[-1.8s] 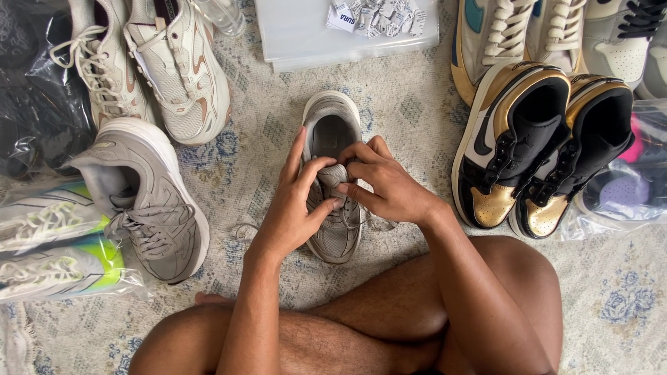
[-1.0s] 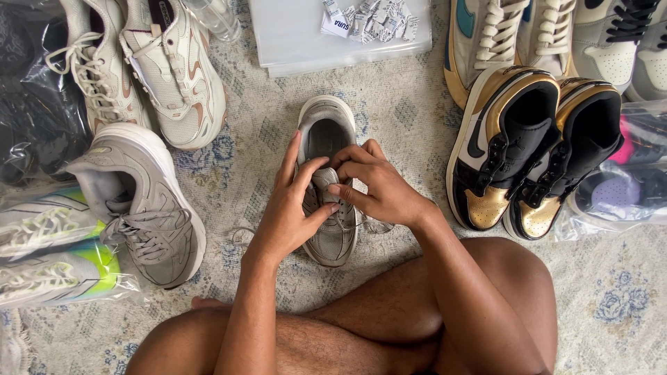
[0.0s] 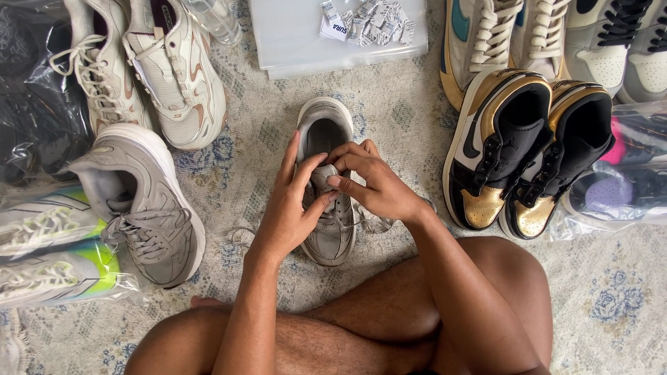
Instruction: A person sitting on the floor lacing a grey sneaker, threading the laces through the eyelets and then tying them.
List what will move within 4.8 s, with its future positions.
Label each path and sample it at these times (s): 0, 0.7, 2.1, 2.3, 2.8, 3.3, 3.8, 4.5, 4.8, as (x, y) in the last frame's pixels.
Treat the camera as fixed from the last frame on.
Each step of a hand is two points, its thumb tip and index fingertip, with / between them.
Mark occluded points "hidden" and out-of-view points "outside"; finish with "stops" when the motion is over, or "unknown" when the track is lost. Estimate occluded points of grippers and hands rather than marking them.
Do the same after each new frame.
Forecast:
grey sneaker: (327, 182) (328, 180) (342, 156) (345, 152) (338, 149) (330, 153) (326, 145) (330, 170) (328, 170)
left hand: (335, 195)/(327, 154) (335, 194)/(325, 185) (339, 213)/(329, 205) (341, 206)/(329, 200) (345, 189)/(330, 164) (316, 168)/(269, 126) (298, 175)/(297, 147) (298, 172)/(294, 131) (310, 183)/(298, 136)
right hand: (330, 181)/(335, 186) (343, 150)/(346, 129) (343, 183)/(363, 117) (349, 189)/(364, 132) (343, 197)/(359, 116) (332, 196)/(359, 113) (340, 163)/(333, 127) (333, 167)/(333, 163) (335, 156)/(336, 151)

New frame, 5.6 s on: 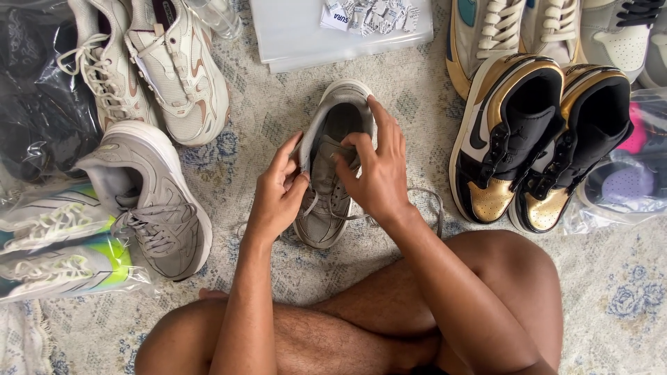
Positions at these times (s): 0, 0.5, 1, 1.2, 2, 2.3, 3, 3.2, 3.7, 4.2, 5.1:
grey sneaker: (331, 165) (332, 164) (337, 163) (335, 162) (340, 140) (344, 139) (334, 156) (325, 152) (317, 150) (331, 144) (330, 154)
left hand: (303, 177)/(298, 131) (307, 176)/(301, 134) (313, 175)/(307, 136) (313, 172)/(306, 138) (284, 163)/(295, 154) (299, 162)/(309, 153) (318, 164)/(287, 127) (323, 164)/(268, 124) (316, 164)/(262, 126) (322, 161)/(281, 127) (325, 167)/(280, 123)
right hand: (338, 153)/(348, 144) (323, 202)/(336, 198) (324, 212)/(327, 178) (318, 214)/(324, 177) (360, 138)/(366, 105) (351, 165)/(353, 123) (363, 137)/(371, 98) (361, 131)/(365, 91) (353, 134)/(358, 93) (364, 134)/(355, 148) (371, 130)/(346, 123)

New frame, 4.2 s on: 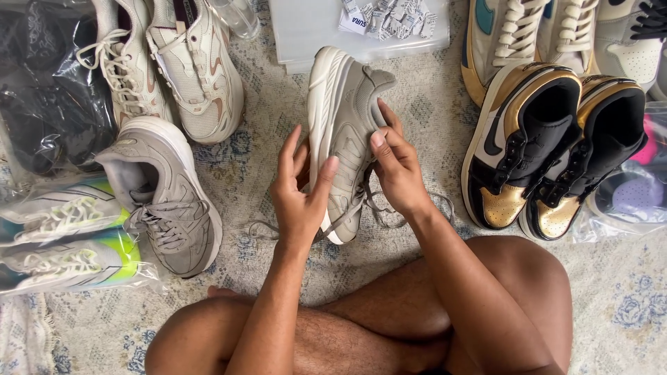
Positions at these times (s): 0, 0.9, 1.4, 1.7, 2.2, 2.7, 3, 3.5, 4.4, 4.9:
grey sneaker: (346, 146) (345, 155) (339, 155) (335, 156) (346, 165) (358, 148) (364, 143) (371, 137) (353, 157) (355, 156)
grey shoelace: (368, 200) (368, 200) (368, 200) (368, 200) (368, 200) (368, 200) (368, 200) (364, 189) (352, 199) (354, 191)
left hand: (337, 162)/(298, 127) (342, 168)/(297, 123) (344, 175)/(280, 122) (341, 177)/(274, 122) (325, 178)/(293, 123) (330, 160)/(318, 124) (356, 172)/(327, 180) (357, 200)/(357, 199) (349, 207)/(345, 206) (361, 209)/(357, 192)
right hand: (379, 136)/(369, 150) (386, 133)/(361, 125) (382, 135)/(361, 127) (375, 136)/(356, 139) (419, 135)/(395, 109) (393, 132)/(375, 119) (373, 137)/(399, 99) (379, 131)/(409, 97) (349, 134)/(378, 107) (363, 132)/(391, 107)

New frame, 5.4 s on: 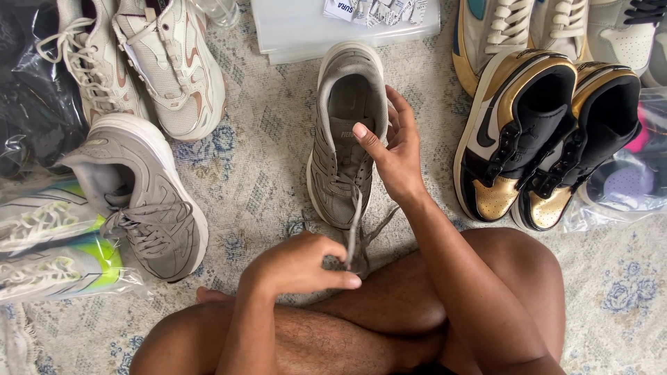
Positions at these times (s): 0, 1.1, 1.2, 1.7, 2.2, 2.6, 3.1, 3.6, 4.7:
grey sneaker: (346, 139) (344, 143) (343, 144) (346, 143) (342, 148) (343, 152) stops
grey shoelace: (354, 231) (329, 217) (326, 213) (347, 194) stops
left hand: (352, 286)/(340, 273) (335, 249)/(321, 250) (336, 261)/(313, 242) (374, 195)/(309, 144) (365, 203)/(313, 155) (367, 206)/(317, 160) (370, 201)/(316, 161) (371, 202)/(317, 162) (353, 171)/(335, 172)
right hand: (355, 126)/(389, 86) (352, 130)/(379, 93) (352, 130)/(378, 94) (347, 128)/(375, 96) (350, 140)/(339, 128) (347, 143)/(338, 126) (343, 148)/(335, 142) (350, 141)/(347, 136) (346, 140)/(350, 137)

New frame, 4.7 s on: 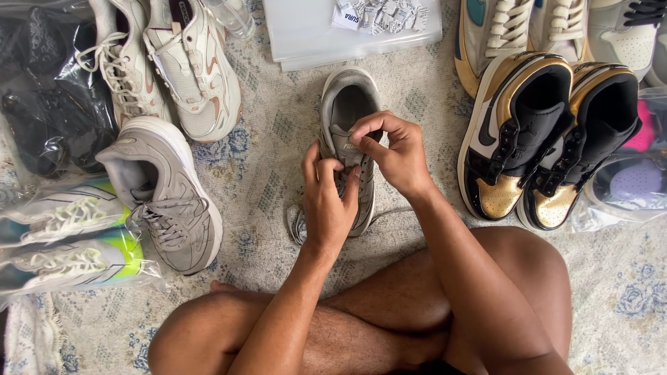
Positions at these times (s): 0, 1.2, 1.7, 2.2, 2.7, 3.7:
grey sneaker: (349, 153) (350, 153) (349, 152) (342, 150) (334, 150) (355, 141)
grey shoelace: (354, 187) (356, 188) (351, 185) (339, 183) (339, 189) (322, 166)
left hand: (357, 171)/(340, 172) (349, 169)/(351, 167) (348, 171)/(329, 174) (338, 187)/(332, 186) (337, 199)/(334, 201) (310, 172)/(313, 185)
right hand: (350, 141)/(354, 138) (352, 139)/(350, 140) (371, 122)/(378, 129) (354, 206)/(378, 186) (354, 211)/(373, 182) (371, 154)/(374, 109)

